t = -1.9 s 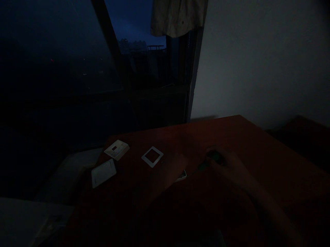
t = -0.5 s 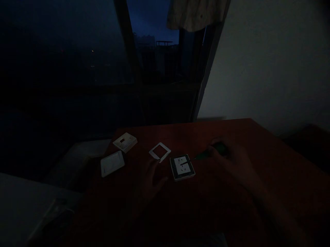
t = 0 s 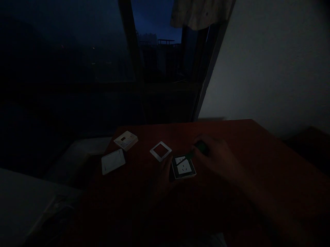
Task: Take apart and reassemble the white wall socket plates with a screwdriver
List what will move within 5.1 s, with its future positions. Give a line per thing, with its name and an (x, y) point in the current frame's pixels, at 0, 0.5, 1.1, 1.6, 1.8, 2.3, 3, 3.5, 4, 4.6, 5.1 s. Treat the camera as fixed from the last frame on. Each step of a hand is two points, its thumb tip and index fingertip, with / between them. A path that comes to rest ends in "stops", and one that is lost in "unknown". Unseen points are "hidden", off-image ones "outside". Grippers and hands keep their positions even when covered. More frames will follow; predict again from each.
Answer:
green-handled screwdriver: (193, 153) (178, 151) (175, 150) (182, 153) (182, 152) (182, 154) (181, 149) (175, 151) (179, 148) stops
right hand: (195, 148)/(193, 145) (171, 140)/(176, 139) (169, 145)/(167, 142) (175, 141)/(183, 141) (178, 146)/(173, 136) (176, 144)/(179, 141) (177, 144)/(173, 139) (174, 154)/(165, 144) (175, 147)/(175, 139) (176, 145)/(176, 135) (176, 144)/(177, 135)

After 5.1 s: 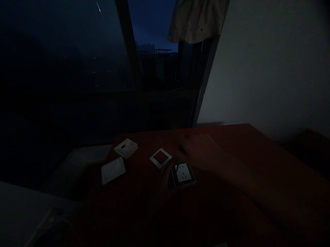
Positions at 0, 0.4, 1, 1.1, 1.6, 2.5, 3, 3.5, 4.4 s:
right hand: (175, 151)/(177, 142) (176, 154)/(174, 145) (180, 154)/(175, 147) (181, 159)/(170, 148) (178, 156)/(172, 149) (179, 153)/(176, 148) (181, 155)/(177, 151) (180, 156)/(176, 148) (178, 154)/(178, 150)

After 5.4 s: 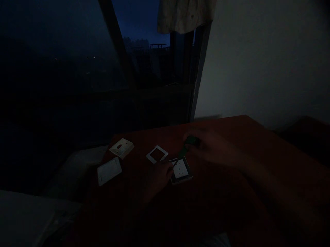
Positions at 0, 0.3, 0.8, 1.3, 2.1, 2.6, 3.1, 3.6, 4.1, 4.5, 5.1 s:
green-handled screwdriver: (184, 151) (197, 154) (204, 157) (197, 168) stops
left hand: (172, 170)/(173, 171) (173, 171)/(173, 172) (172, 168)/(172, 171) (172, 169)/(173, 170) (171, 167)/(171, 171) (170, 167)/(171, 170) (168, 166)/(170, 168) (127, 179)/(129, 177) (131, 183)/(134, 181) (172, 181)/(170, 166) (180, 181)/(178, 160)
right hand: (192, 147)/(184, 144) (204, 149)/(198, 145) (211, 151)/(210, 150) (204, 168)/(204, 165) (202, 166)/(201, 171) (204, 165)/(202, 172) (200, 168)/(196, 172) (197, 172)/(197, 176) stops

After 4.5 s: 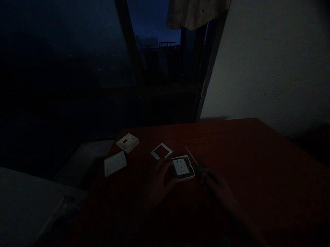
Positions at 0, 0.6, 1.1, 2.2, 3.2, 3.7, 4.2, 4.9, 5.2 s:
green-handled screwdriver: (200, 168) (199, 169) (199, 169) (198, 169) (200, 167) (203, 158) (203, 155) (196, 160) (198, 162)
white five-hole socket module with dark border: (180, 167) (181, 167) (181, 167) (182, 166) (176, 160) (165, 175) (169, 177) stops
off-white socket back box: (185, 175) (185, 175) (185, 175) (185, 175) (181, 169) (191, 164) (188, 160) (149, 145) (148, 141)
left hand: (174, 178)/(173, 163) (182, 180)/(181, 159) (181, 181)/(180, 161) (182, 181)/(179, 162) (165, 166)/(173, 159) (164, 187)/(164, 178) (168, 187)/(170, 170) (154, 152)/(147, 141) (153, 147)/(146, 138)
right hand: (202, 173)/(200, 176) (202, 174)/(199, 176) (201, 174)/(198, 174) (201, 174)/(197, 174) (195, 172)/(195, 172) (201, 167)/(200, 160) (199, 163)/(198, 159) (195, 165)/(192, 163) (196, 169)/(194, 165)

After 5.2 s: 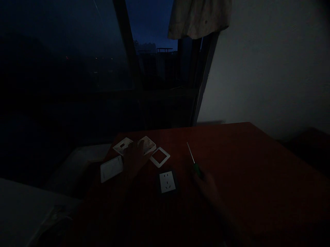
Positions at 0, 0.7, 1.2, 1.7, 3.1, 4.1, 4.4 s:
green-handled screwdriver: (196, 166) (194, 166) (194, 167) (188, 172) (193, 169) (191, 171) (191, 172)
white five-hole socket module with dark border: (167, 182) (167, 182) (167, 182) (170, 184) (180, 178) stops
white square socket cover frame: (159, 157) (161, 156) (165, 157) (170, 181) (179, 177) stops
left hand: (151, 151)/(144, 142) (162, 163)/(164, 160) (164, 166)/(167, 165) (167, 198)/(173, 191) (173, 192)/(171, 164) (176, 189)/(170, 165) (179, 195)/(177, 165)
right hand: (194, 173)/(192, 169) (193, 174)/(191, 169) (193, 174)/(191, 169) (185, 175)/(185, 180) (189, 175)/(189, 174) (188, 176)/(188, 173) (188, 177)/(187, 172)

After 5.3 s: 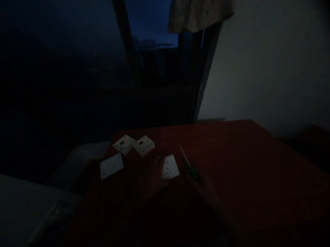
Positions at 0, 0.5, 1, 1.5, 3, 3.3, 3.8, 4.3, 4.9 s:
green-handled screwdriver: (191, 169) (191, 170) (173, 160) (158, 151) stops
white five-hole socket module with dark border: (169, 167) (150, 156) (149, 155) (146, 157) stops
white square socket cover frame: (169, 167) (151, 156) (150, 155) (146, 157) stops
left hand: (167, 180)/(168, 156) (150, 166)/(147, 149) (152, 167)/(150, 154) (168, 189)/(173, 182) (185, 174)/(184, 175) stops
right hand: (188, 175)/(187, 174) (189, 174)/(188, 177) (175, 167)/(173, 155) (178, 171)/(173, 164) (186, 168)/(182, 172) stops

